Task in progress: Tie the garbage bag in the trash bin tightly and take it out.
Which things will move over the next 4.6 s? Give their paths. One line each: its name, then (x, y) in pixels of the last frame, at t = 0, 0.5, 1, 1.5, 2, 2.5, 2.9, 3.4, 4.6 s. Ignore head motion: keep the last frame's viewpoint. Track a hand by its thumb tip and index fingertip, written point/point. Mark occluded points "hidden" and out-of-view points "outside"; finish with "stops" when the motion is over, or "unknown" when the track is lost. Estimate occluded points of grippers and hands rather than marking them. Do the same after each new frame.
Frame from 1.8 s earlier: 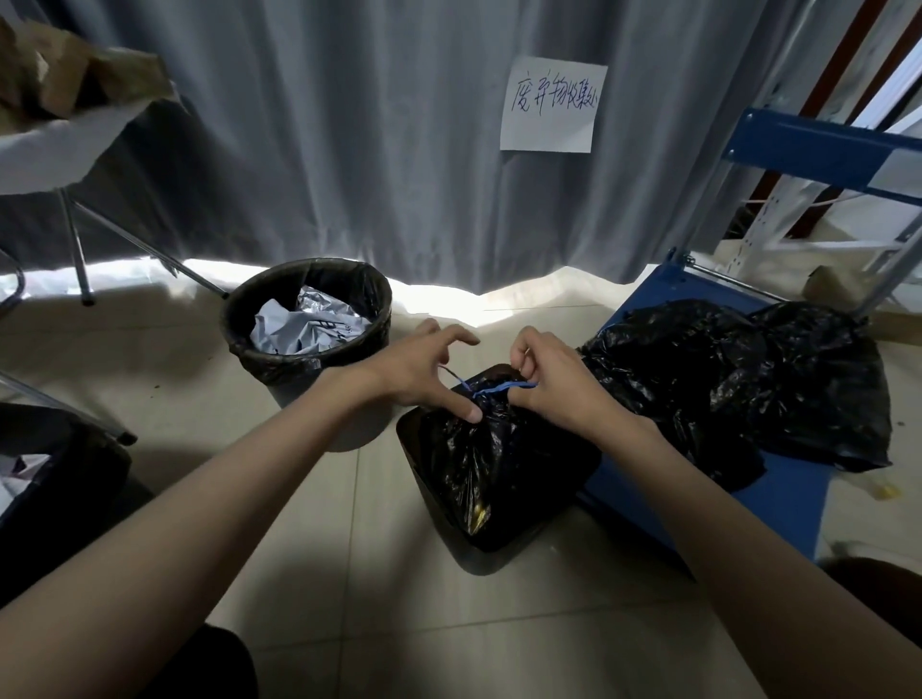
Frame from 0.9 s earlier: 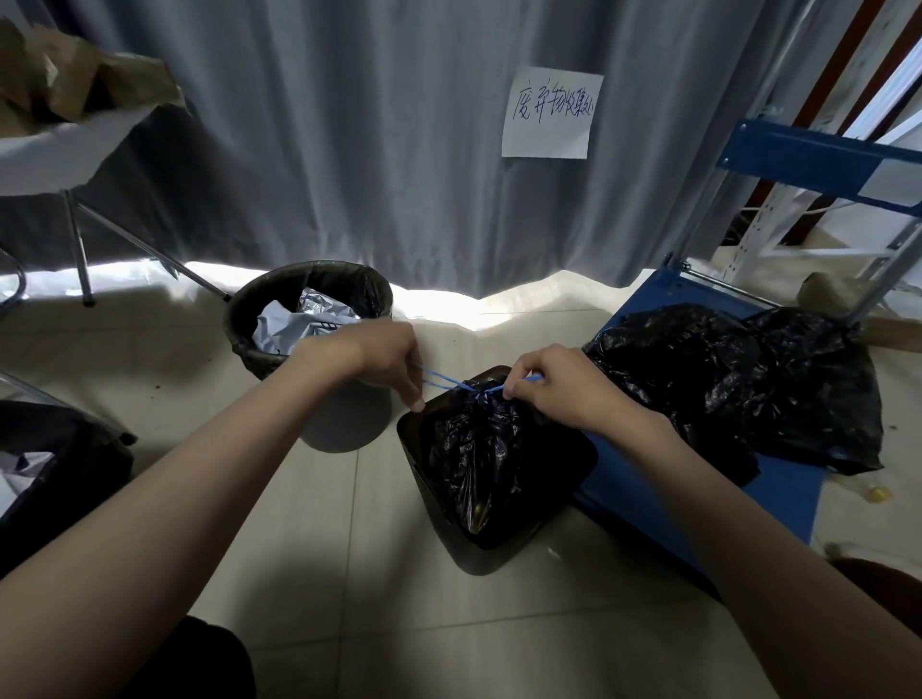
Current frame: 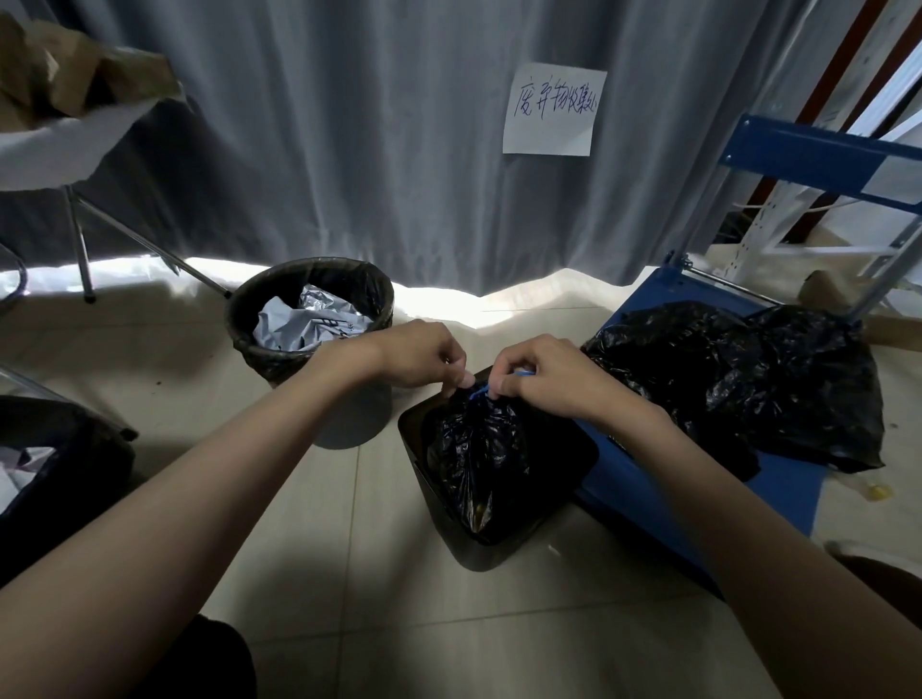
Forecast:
left hand: (472, 377)/(447, 389) (475, 382)/(456, 391) (491, 435)/(505, 413) (471, 443)/(464, 426) (442, 388)/(441, 383) (462, 346)/(473, 342) (450, 371)/(452, 367) (481, 394)/(476, 365) (511, 387)/(504, 372)
right hand: (494, 381)/(488, 393) (499, 436)/(501, 450) (520, 417)/(517, 429) (490, 391)/(480, 394) (477, 380)/(458, 391) (449, 398)/(452, 411) (480, 367)/(461, 391) (488, 369)/(478, 371) (506, 348)/(503, 370)

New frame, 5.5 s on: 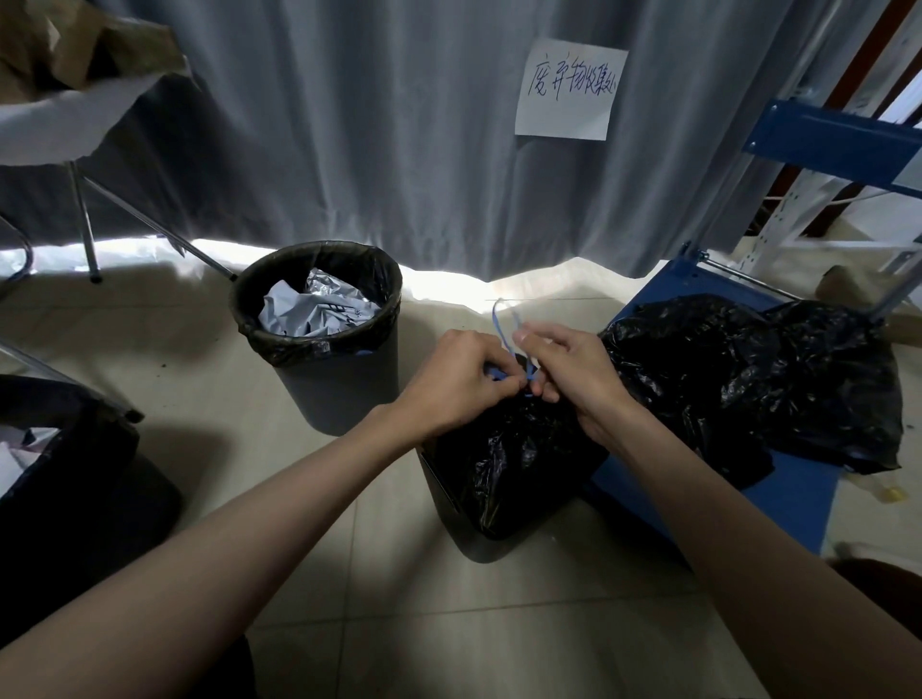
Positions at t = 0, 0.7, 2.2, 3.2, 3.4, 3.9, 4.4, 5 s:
filled black garbage bag with blue drawstring: (498, 455) (491, 453) (485, 447) (492, 436) (493, 436) (484, 436) (485, 446) (483, 449)
left hand: (520, 376)/(526, 379) (495, 365)/(490, 373) (471, 371)/(467, 369) (459, 368)/(454, 365) (459, 367)/(454, 367) (451, 365)/(444, 367) (449, 340)/(440, 337) (467, 311)/(451, 315)
right hand: (517, 330)/(519, 332) (467, 383)/(503, 363) (518, 412)/(527, 419) (512, 347)/(510, 352) (514, 350)/(515, 352) (511, 369)/(508, 373) (485, 341)/(483, 336) (479, 372)/(468, 340)

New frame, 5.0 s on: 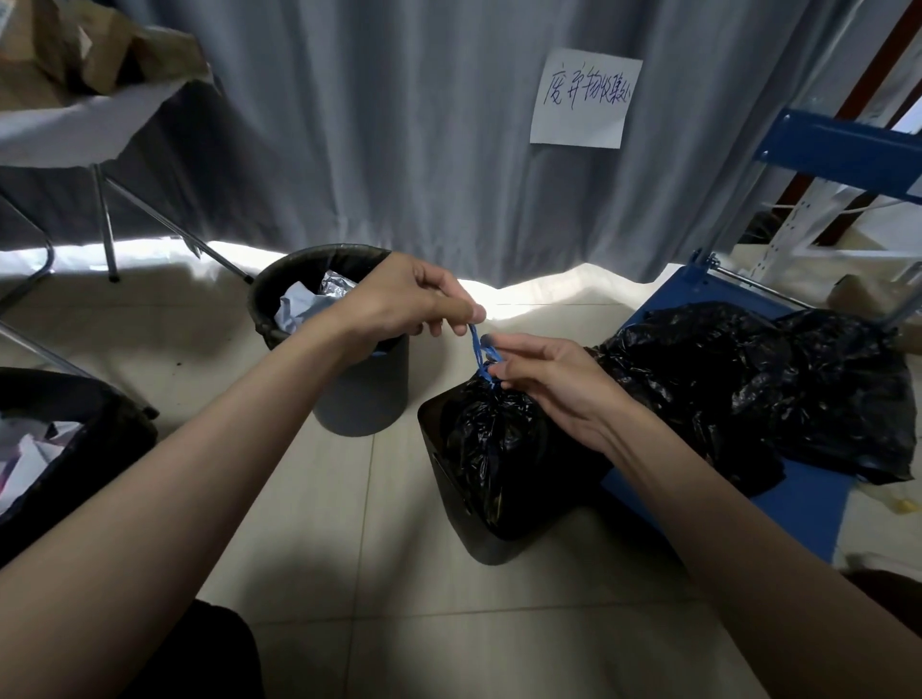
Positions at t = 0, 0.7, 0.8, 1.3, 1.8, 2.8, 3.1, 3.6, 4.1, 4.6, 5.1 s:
filled black garbage bag with blue drawstring: (497, 450) (500, 449) (499, 449) (504, 446) (505, 451) (512, 457) (515, 462) (506, 457) stops
left hand: (484, 313)/(468, 318) (487, 369)/(488, 342) (493, 364)/(490, 342) (490, 359)/(485, 351) (505, 382)/(491, 374) (524, 379)/(504, 376) (527, 383)/(529, 380) (495, 387)/(480, 383) (489, 369)/(490, 370) (495, 371)/(501, 373) (481, 375)/(480, 374)
right hand: (493, 374)/(483, 342) (498, 351)/(483, 354) (497, 350)/(487, 355) (508, 355)/(502, 352) (496, 357)/(505, 350) (521, 360)/(514, 368) (523, 369)/(525, 373) (509, 379)/(497, 348) (506, 385)/(508, 371) (492, 380)/(506, 381) (515, 399)/(514, 403)

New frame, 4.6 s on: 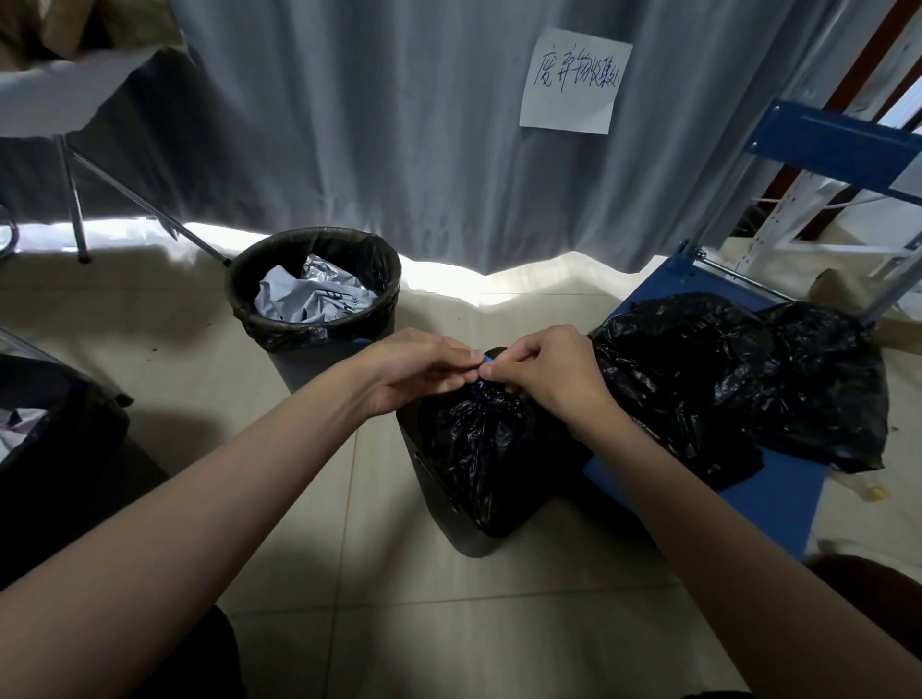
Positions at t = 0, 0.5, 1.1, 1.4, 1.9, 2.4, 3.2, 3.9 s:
filled black garbage bag with blue drawstring: (486, 444) (486, 443) (477, 445) (485, 440) (489, 435) (493, 444) (507, 330) (544, 183)
left hand: (481, 359)/(487, 361) (467, 363)/(465, 362) (466, 353)/(455, 357) (440, 381)/(435, 374) (421, 371)/(425, 368) (467, 418)/(461, 390) (479, 175)/(485, 161) (536, 60)/(541, 63)
right hand: (478, 368)/(492, 369) (501, 387)/(499, 392) (487, 409)/(500, 409) (520, 398)/(515, 375) (538, 388)/(528, 385) (511, 420)/(506, 383) (558, 197)/(540, 220) (596, 85)/(572, 84)

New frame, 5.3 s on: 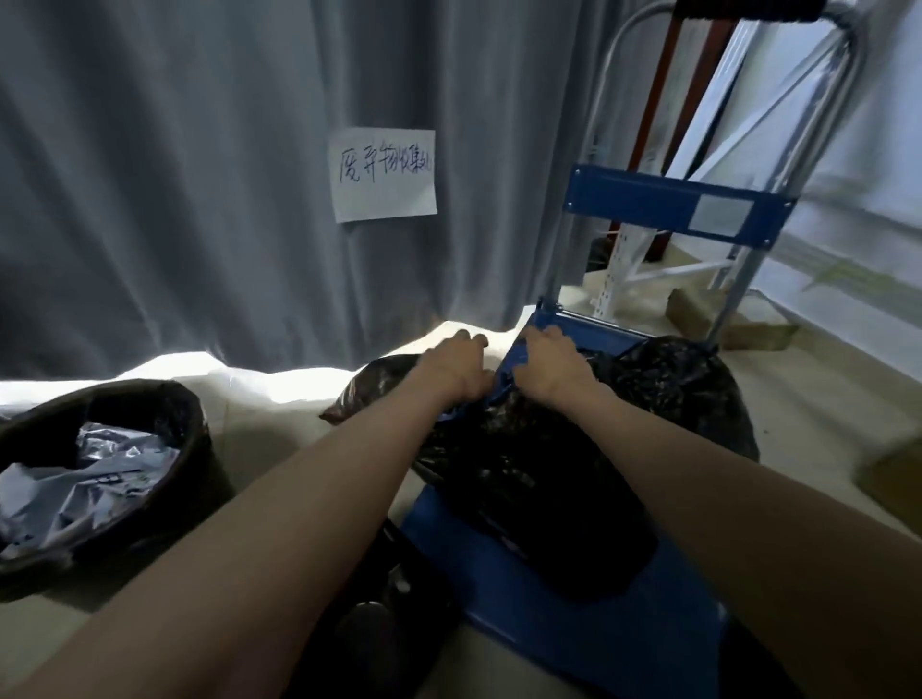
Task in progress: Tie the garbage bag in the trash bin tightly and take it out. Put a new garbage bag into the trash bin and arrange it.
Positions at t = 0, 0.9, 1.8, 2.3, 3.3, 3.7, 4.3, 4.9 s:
empty black garbage bag: (533, 483) (575, 431) (245, 688) outside outside (265, 683) (266, 679) (290, 643)
left hand: (494, 373)/(482, 339) (484, 308)/(491, 299) (170, 504)/(129, 518) outside/(306, 494) (293, 657)/(302, 618) (260, 548)/(239, 535) (283, 571)/(252, 547) (259, 536)/(285, 538)
right hand: (517, 366)/(522, 335) (493, 310)/(521, 288) (347, 438)/(334, 442) (342, 562)/(329, 579) (381, 619)/(392, 567) (308, 607)/(339, 571) (394, 538)/(403, 532) (429, 512)/(432, 497)

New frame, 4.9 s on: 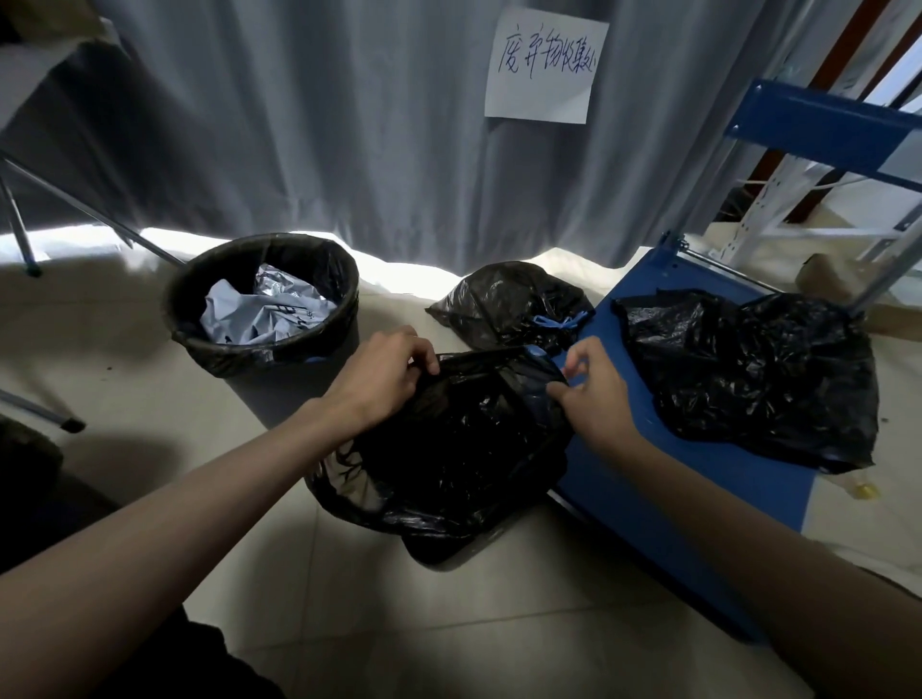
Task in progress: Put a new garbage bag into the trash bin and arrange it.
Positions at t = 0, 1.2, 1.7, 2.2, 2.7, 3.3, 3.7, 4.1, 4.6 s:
empty black garbage bag: (447, 444) (444, 444) (439, 450) (443, 448) (445, 444) (437, 455) (438, 456) (441, 483) (435, 478)
left hand: (414, 370)/(436, 375) (403, 377)/(427, 375) (445, 388)/(446, 388) (450, 563)/(447, 520) (462, 548)/(468, 528) (378, 574)/(396, 558) (356, 477)/(339, 474) (355, 461)/(340, 434) (296, 467)/(286, 440)
right hand: (555, 386)/(566, 370) (544, 417)/(542, 416) (554, 405)/(546, 394) (569, 486)/(576, 480) (551, 478)/(563, 487) (483, 532)/(492, 502) (506, 500)/(497, 505) (555, 506)/(541, 508) (557, 500)/(539, 498)

